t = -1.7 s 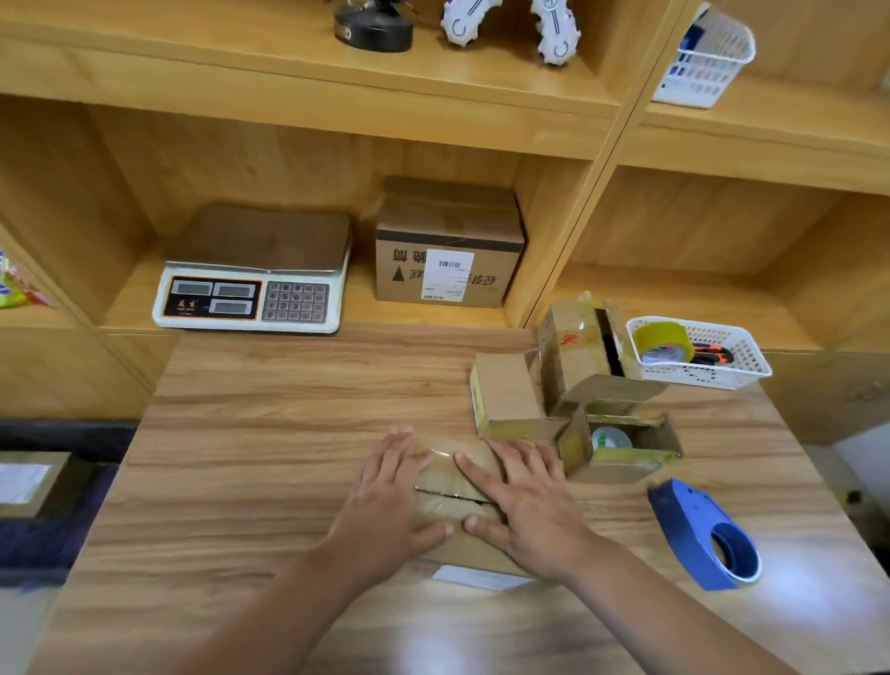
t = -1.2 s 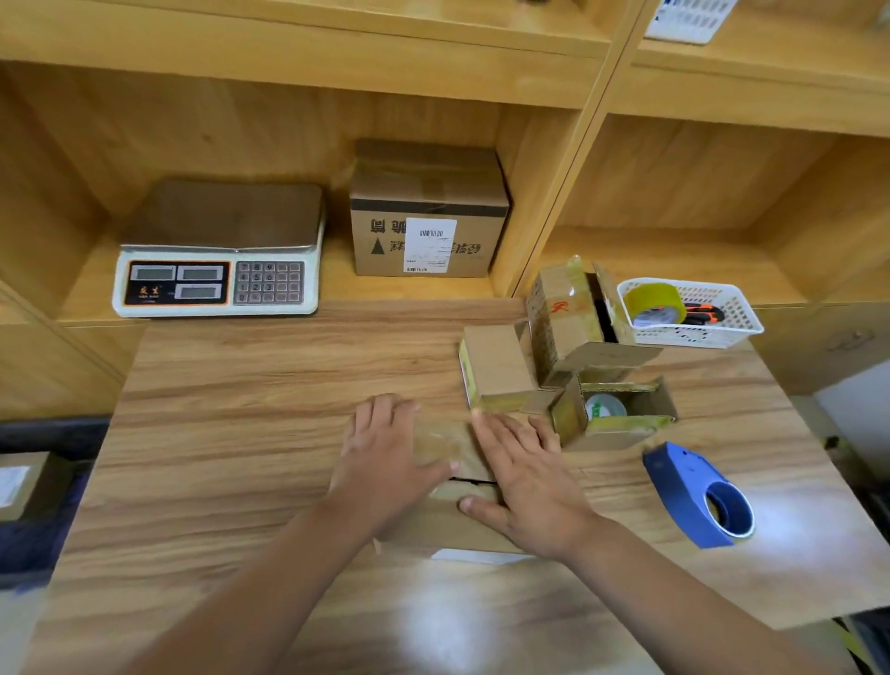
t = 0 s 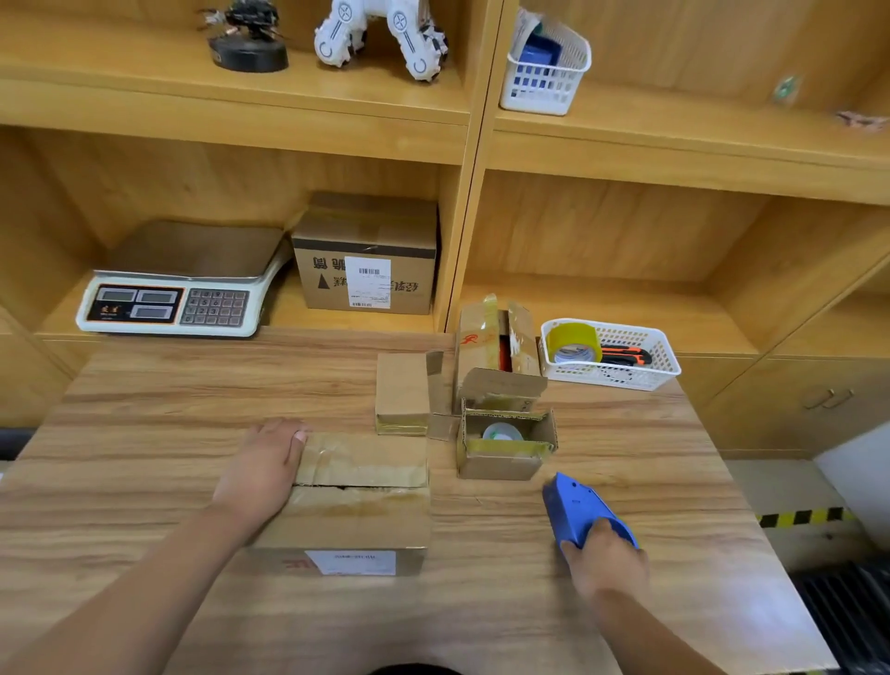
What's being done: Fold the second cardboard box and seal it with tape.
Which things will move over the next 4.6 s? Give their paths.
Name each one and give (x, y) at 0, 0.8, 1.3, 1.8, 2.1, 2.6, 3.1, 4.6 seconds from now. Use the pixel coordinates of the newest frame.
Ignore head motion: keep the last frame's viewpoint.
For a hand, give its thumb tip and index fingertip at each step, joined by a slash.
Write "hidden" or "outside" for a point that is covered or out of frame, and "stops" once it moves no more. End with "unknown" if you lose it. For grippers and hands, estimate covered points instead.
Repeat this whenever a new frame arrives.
blue tape dispenser: (584, 514) (527, 449) (429, 430) (376, 433) (397, 438) (438, 442) (421, 413) (575, 515)
left hand: (299, 430)/(309, 431) (361, 405)/(363, 363) (375, 409)/(397, 380) (339, 381)/(347, 393) (335, 382)/(342, 390) (306, 362)/(312, 367) (319, 352)/(334, 368) (455, 374)/(469, 364)
right hand: (566, 532)/(586, 540) (529, 489)/(545, 478) (447, 464)/(454, 441) (431, 447)/(423, 401) (409, 489)/(426, 397) (441, 488)/(454, 400) (432, 476)/(449, 396) (588, 545)/(593, 530)

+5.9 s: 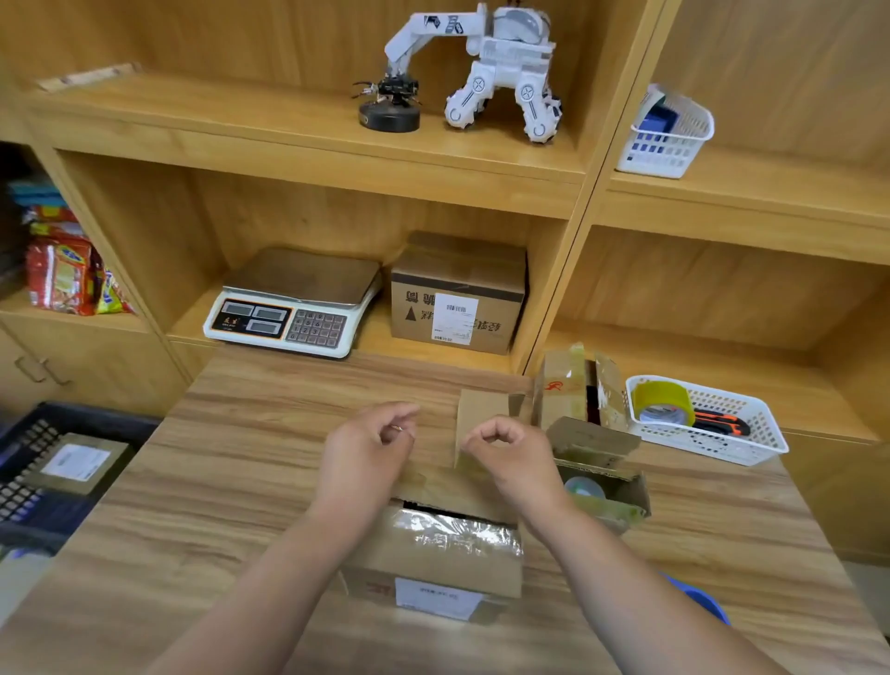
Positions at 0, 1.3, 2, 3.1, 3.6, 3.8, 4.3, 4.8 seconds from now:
brown cardboard box with white shipping labels: (438, 546) (416, 534) stops
left hand: (407, 431)/(426, 405) (378, 458)/(362, 427) (383, 461)/(358, 435) (386, 444)/(388, 461) (387, 444)/(385, 463) (388, 443)/(387, 461) (401, 460)/(398, 460) (387, 452)/(397, 461)
right hand: (459, 440)/(464, 447) (429, 453)/(440, 469) (426, 457)/(442, 464) (402, 449)/(427, 466) (395, 472)/(424, 466) (415, 486)/(419, 468) (420, 463)/(422, 463) (407, 454)/(433, 477)

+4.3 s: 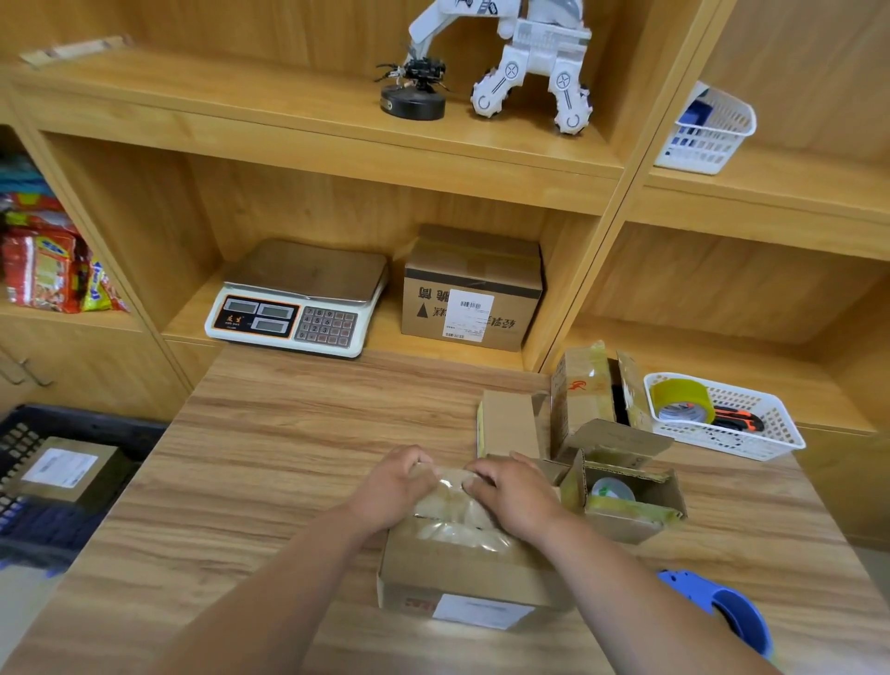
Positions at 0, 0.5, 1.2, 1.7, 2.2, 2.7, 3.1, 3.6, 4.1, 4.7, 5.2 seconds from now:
blue tape dispenser: (723, 610) (723, 610) (723, 610) (723, 610) (723, 610) (703, 617) (718, 617) (671, 605) (658, 550) (601, 515) (555, 489)
left hand: (442, 470)/(437, 469) (426, 461)/(437, 470) (418, 449)/(435, 468) (457, 462)/(440, 432) (514, 521)/(495, 451) (519, 516)/(494, 457) (488, 495)/(490, 460) (489, 498)/(489, 464) (602, 505)/(588, 448) (518, 464)/(519, 471) (436, 461)/(435, 464)
right hand: (462, 472)/(460, 471) (449, 463)/(476, 487) (515, 458)/(502, 464) (550, 503)/(551, 473) (564, 522)/(554, 480) (693, 624)/(700, 605) (699, 632)/(711, 580) (672, 630)/(669, 574) (661, 576)/(675, 525) (612, 534)/(601, 461) (563, 537)/(547, 456)

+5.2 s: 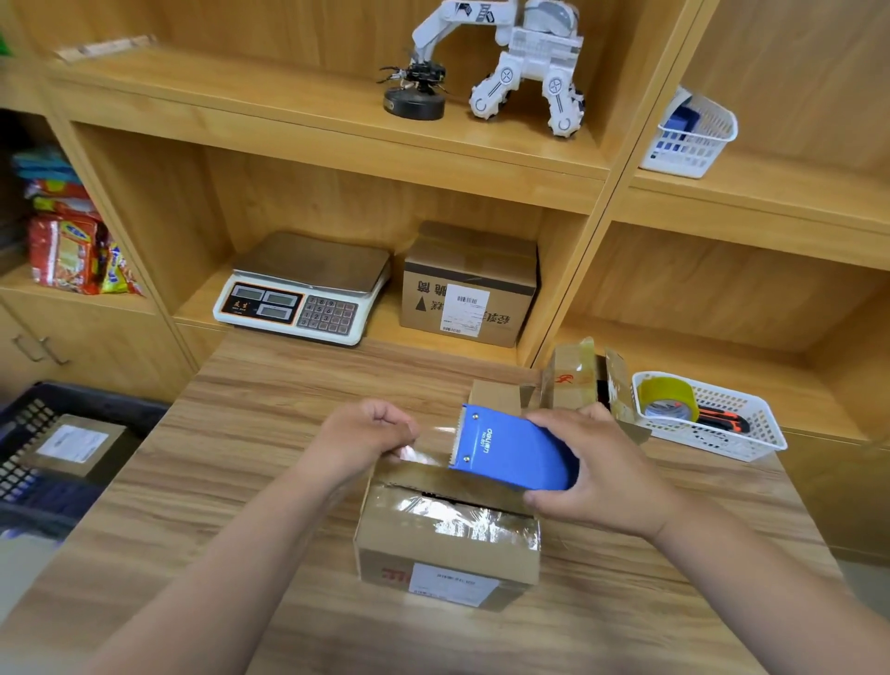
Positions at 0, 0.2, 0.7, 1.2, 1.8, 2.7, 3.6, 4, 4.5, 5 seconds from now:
blue tape dispenser: (513, 451) (529, 465) (482, 487) (464, 486) (466, 485) (472, 488) (493, 488) (599, 510) (622, 525) (595, 536)
left hand: (414, 431)/(412, 433) (360, 441)/(361, 446) (340, 468)/(337, 466) (333, 471)/(331, 473) (353, 491)/(359, 495) (378, 439)/(386, 447) (412, 555)/(430, 433) (411, 555)/(433, 434) (415, 556)/(434, 434) (419, 560)/(436, 435)
right hand: (522, 498)/(513, 427) (539, 506)/(528, 449) (502, 519)/(495, 462) (484, 520)/(481, 459) (485, 522)/(484, 465) (485, 523)/(484, 465) (507, 527)/(496, 462) (609, 550)/(587, 488) (626, 562)/(602, 492) (591, 572)/(580, 504)

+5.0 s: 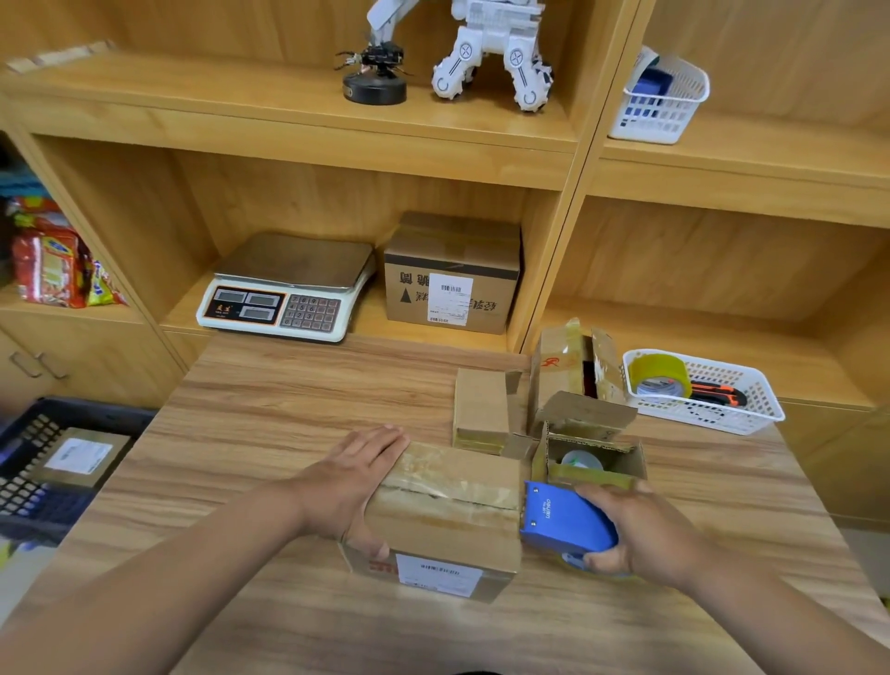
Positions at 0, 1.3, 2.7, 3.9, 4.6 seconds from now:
brown cardboard box with white shipping labels: (438, 520) (465, 502) (345, 501) (373, 502) (386, 507)
blue tape dispenser: (569, 520) (557, 450) (431, 454) (520, 510) (538, 498)
left hand: (392, 553)/(409, 427) (488, 535)/(490, 389) (321, 505)/(337, 407) (323, 513)/(349, 410) (459, 561)/(497, 429)
right hand: (570, 557)/(561, 488) (562, 488)/(543, 418) (455, 482)/(415, 430) (526, 538)/(506, 469) (545, 529)/(532, 460)

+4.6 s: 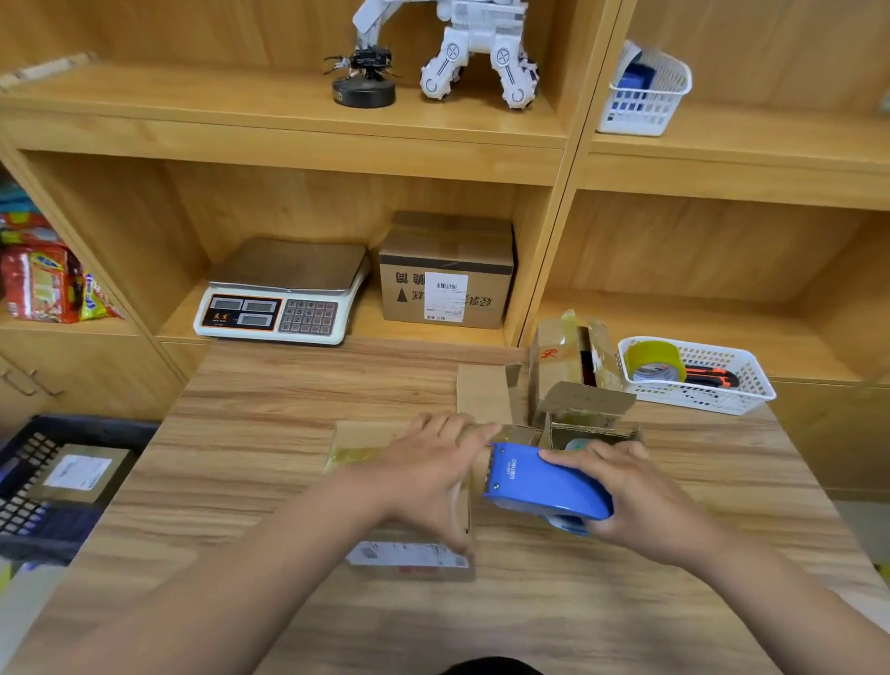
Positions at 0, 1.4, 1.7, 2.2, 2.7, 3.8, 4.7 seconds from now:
brown cardboard box with white shipping labels: (403, 501) (456, 516) (460, 514) (464, 514) (477, 516) (418, 503) (396, 488)
blue tape dispenser: (548, 484) (540, 473) (649, 476) (636, 501) (611, 507) (453, 443) (506, 430)
left hand: (476, 549)/(505, 421) (405, 526)/(409, 423) (408, 525)/(411, 424) (408, 525)/(414, 426) (469, 564)/(497, 437) (397, 520)/(391, 377) (354, 501)/(359, 397)
right hand: (557, 513)/(541, 449) (552, 506)/(519, 448) (669, 506)/(626, 445) (643, 527)/(613, 467) (613, 530)/(586, 468) (465, 471)/(434, 402) (529, 453)/(482, 398)

